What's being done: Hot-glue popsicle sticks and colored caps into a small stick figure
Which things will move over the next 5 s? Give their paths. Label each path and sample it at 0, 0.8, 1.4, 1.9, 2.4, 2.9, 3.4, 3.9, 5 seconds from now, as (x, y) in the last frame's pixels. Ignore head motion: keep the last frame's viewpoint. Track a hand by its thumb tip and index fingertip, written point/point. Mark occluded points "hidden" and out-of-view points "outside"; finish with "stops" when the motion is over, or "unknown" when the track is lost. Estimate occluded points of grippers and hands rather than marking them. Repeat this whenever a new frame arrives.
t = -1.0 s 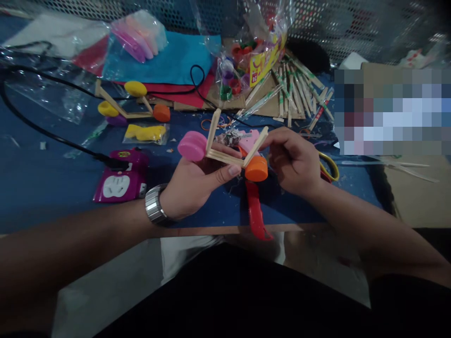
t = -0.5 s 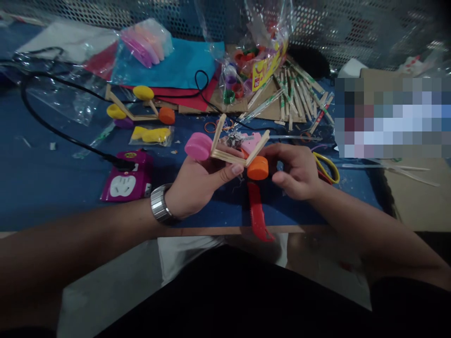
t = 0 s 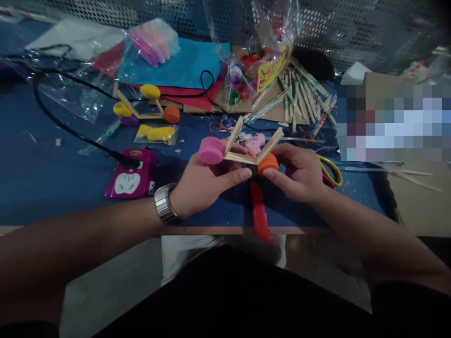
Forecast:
wooden stick frame with pink and orange caps: (241, 159) (267, 154) (266, 151) (266, 157) (259, 149) (258, 150) (269, 153) (278, 164) (266, 151)
left hand: (257, 173)/(246, 155) (245, 155)/(247, 168) (254, 176)/(258, 177) (260, 183)/(261, 181) (258, 177)/(263, 170) (255, 177)/(254, 166) (259, 186)/(252, 176) (261, 189)/(256, 175) (259, 179)/(254, 175)
right hand: (258, 175)/(259, 162) (295, 145)/(283, 129) (260, 185)/(263, 178) (265, 181)/(269, 184) (276, 179)/(281, 181) (275, 163)/(271, 171) (268, 177)/(262, 175) (264, 176)/(248, 167) (273, 171)/(269, 175)

